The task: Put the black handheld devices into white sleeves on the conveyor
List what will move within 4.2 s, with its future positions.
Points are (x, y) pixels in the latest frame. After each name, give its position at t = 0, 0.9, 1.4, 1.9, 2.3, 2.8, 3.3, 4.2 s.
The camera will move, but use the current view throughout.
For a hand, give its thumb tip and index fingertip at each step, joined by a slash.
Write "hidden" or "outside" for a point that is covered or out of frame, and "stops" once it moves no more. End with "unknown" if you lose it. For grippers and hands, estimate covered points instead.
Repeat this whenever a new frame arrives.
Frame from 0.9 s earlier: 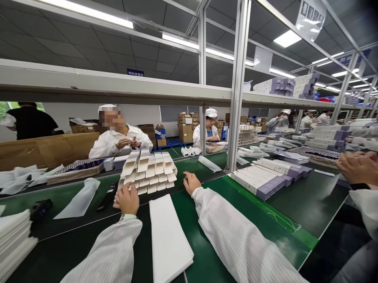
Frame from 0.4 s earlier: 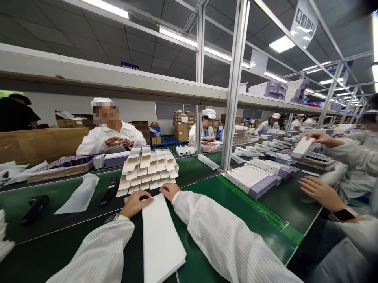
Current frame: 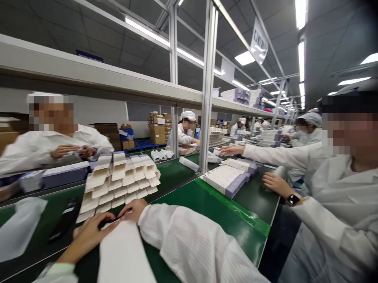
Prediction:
black handheld device: (65, 220) (65, 220) (87, 201) (101, 190) (114, 178) (96, 223) hidden hidden
black handheld device: outside outside outside outside outside outside outside (118, 172)
white foam sleeve: (125, 255) (121, 239) (117, 235) (113, 236) (110, 236) (86, 202) (145, 168) (157, 165)
left hand: (118, 222)/(115, 219) (116, 216)/(114, 223) (120, 218)/(121, 224) (118, 215)/(121, 220) (117, 210)/(119, 216) (102, 179)/(105, 181) (120, 222)/(120, 221) (117, 220)/(122, 217)
right hand: (121, 219)/(119, 216) (121, 217)/(125, 218) (104, 196)/(109, 188) (110, 202)/(111, 179) (122, 170)/(134, 161) (129, 170)/(109, 181) (155, 167)/(156, 164) (125, 181)/(131, 171)

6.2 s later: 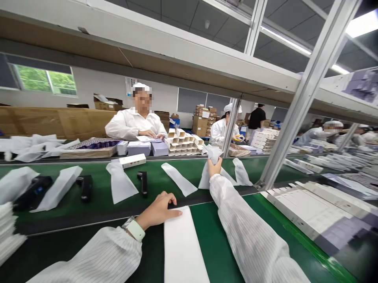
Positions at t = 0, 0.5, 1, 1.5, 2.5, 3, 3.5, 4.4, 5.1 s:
black handheld device: (143, 182) (143, 182) (188, 164) (190, 178) hidden hidden hidden hidden hidden
black handheld device: (85, 187) (85, 187) (85, 187) (85, 187) (85, 187) (85, 187) (182, 163) (198, 224) hidden
white foam sleeve: (210, 167) (218, 172) stops
white foam sleeve: (183, 246) (184, 249) (187, 247) (187, 249) (208, 159) (263, 167) stops
white foam sleeve: hidden hidden hidden hidden (185, 252) (183, 237) (186, 232) (195, 224) (233, 191)
left hand: (183, 211)/(177, 207) (180, 210)/(174, 217) (179, 203)/(179, 209) (179, 204)/(176, 208) (175, 187)/(173, 180) (180, 210)/(176, 211) (180, 202)/(175, 207) (177, 181)/(172, 187) (178, 209)/(170, 210)
right hand: (212, 158)/(217, 155) (152, 189)/(153, 182) (179, 167)/(188, 155) (182, 179)/(189, 158) (206, 157)/(211, 150) (182, 170)/(183, 161) (175, 168)/(179, 158) (176, 199)/(171, 200) (187, 166)/(189, 159)

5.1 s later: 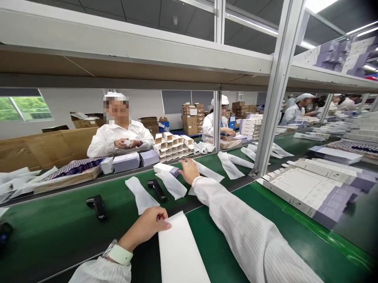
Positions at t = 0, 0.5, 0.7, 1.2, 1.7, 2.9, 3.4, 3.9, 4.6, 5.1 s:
black handheld device: (157, 189) (170, 173) (175, 185) (172, 219) hidden hidden hidden hidden hidden hidden
black handheld device: (96, 206) (96, 206) (96, 206) (96, 206) (96, 206) (168, 187) (168, 258) hidden hidden hidden
black handheld device: (4, 234) (4, 234) (4, 234) (4, 234) (4, 234) (4, 234) (4, 234) (4, 234) (137, 193) hidden
white foam sleeve: (217, 199) (239, 168) (239, 168) (239, 168) (239, 168) (239, 168) (239, 168) (239, 168) hidden hidden
white foam sleeve: (181, 250) (181, 250) (184, 254) (178, 242) (200, 164) (207, 172) (207, 172) hidden hidden hidden
white foam sleeve: hidden hidden hidden hidden (183, 254) (181, 255) (168, 258) (200, 168) (225, 170) (225, 170)
left hand: (173, 223)/(165, 226) (173, 220)/(168, 226) (173, 218)/(169, 226) (169, 201)/(165, 205) (174, 220)/(170, 224) (173, 214)/(167, 223) (163, 196)/(159, 202) (177, 225)/(172, 222) (171, 217)/(169, 221) (174, 218)/(171, 222)
right hand: (178, 171)/(179, 163) (168, 179)/(170, 166) (171, 181)/(175, 163) (167, 193)/(166, 194) (199, 147)/(195, 150) (167, 184)/(174, 163) (164, 197)/(163, 202) (201, 148)/(197, 152) (142, 201)/(139, 196) (170, 184)/(176, 162)

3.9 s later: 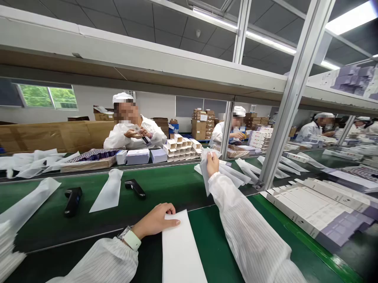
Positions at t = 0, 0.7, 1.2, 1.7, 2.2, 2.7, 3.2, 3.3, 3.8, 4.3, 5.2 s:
black handheld device: (135, 188) (150, 183) (185, 176) (178, 189) hidden hidden hidden hidden hidden hidden hidden
black handheld device: (73, 200) (73, 200) (73, 200) (73, 200) (73, 200) (73, 200) (163, 173) (177, 168) (188, 182) (189, 225) hidden
white foam sleeve: (208, 169) (231, 172) (231, 172) (231, 172) (231, 172) (231, 172) (231, 172) (231, 172) (231, 172) (231, 172) hidden
white foam sleeve: (182, 248) (179, 248) (181, 249) (182, 242) (184, 184) (202, 175) stops
white foam sleeve: hidden hidden hidden hidden (181, 252) (180, 249) (182, 252) (182, 251) (183, 249) (181, 242) (236, 172)
left hand: (180, 218)/(175, 216) (175, 211)/(173, 215) (178, 212)/(174, 215) (179, 203)/(172, 209) (171, 192)/(168, 198) (177, 217)/(170, 222) (178, 220)/(170, 222) (178, 216)/(173, 221) (178, 212)/(169, 218) (172, 190)/(167, 196) (177, 216)/(177, 216)
right hand: (209, 153)/(205, 155) (149, 193)/(147, 189) (178, 181)/(184, 162) (172, 182)/(174, 179) (188, 156)/(185, 162) (150, 188)/(146, 180) (162, 178)/(167, 169) (171, 174)/(178, 161) (173, 187)/(178, 169) (173, 196)/(170, 204) (128, 206)/(126, 196)

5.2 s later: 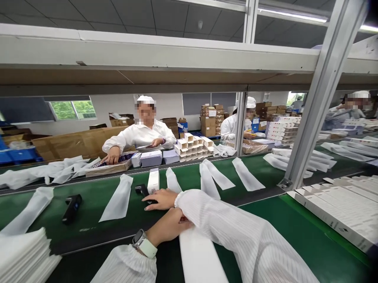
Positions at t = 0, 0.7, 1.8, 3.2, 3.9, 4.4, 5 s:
black handheld device: (142, 191) (185, 161) outside hidden hidden hidden hidden
black handheld device: (72, 208) (72, 208) (72, 208) (145, 192) (204, 188) (193, 197) (188, 219)
white foam sleeve: (201, 255) (199, 253) (189, 262) (218, 184) stops
white foam sleeve: hidden hidden hidden (193, 256) outside stops
left hand: (195, 223)/(195, 221) (192, 215)/(187, 219) (187, 195)/(181, 205) (187, 217)/(187, 221) (192, 221)/(193, 224) (192, 221)/(191, 226) (185, 207)/(183, 215)
right hand: (146, 209)/(144, 199) (183, 167)/(185, 162) (189, 199)/(186, 206) (156, 194)/(157, 186) (200, 179)/(206, 165) (190, 188)/(195, 170) (184, 198)/(187, 197)

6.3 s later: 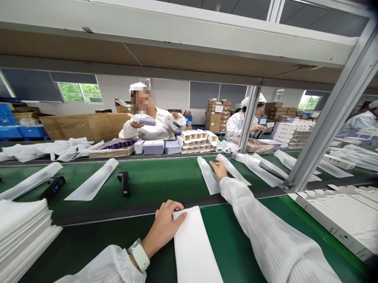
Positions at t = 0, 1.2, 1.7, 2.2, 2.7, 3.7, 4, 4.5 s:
black handheld device: (124, 182) (124, 182) (158, 177) (184, 164) (194, 182) (198, 231) hidden hidden
white foam sleeve: (209, 175) (226, 170) (271, 171) stops
white foam sleeve: (195, 246) (198, 258) (197, 254) (197, 254) (201, 262) (195, 218) (206, 173) (208, 169)
left hand: (185, 212)/(186, 212) (186, 215)/(184, 214) (185, 210)/(182, 212) (184, 208)/(186, 211) (187, 214)/(186, 216) (186, 172)/(182, 178) (181, 195)/(179, 194) (186, 213)/(178, 215)
right hand: (212, 163)/(216, 161) (223, 166)/(220, 165) (161, 184)/(158, 180) (183, 169)/(187, 158) (191, 176)/(197, 161) (192, 197)/(175, 191) (198, 166)/(200, 163) (178, 173)/(178, 163)

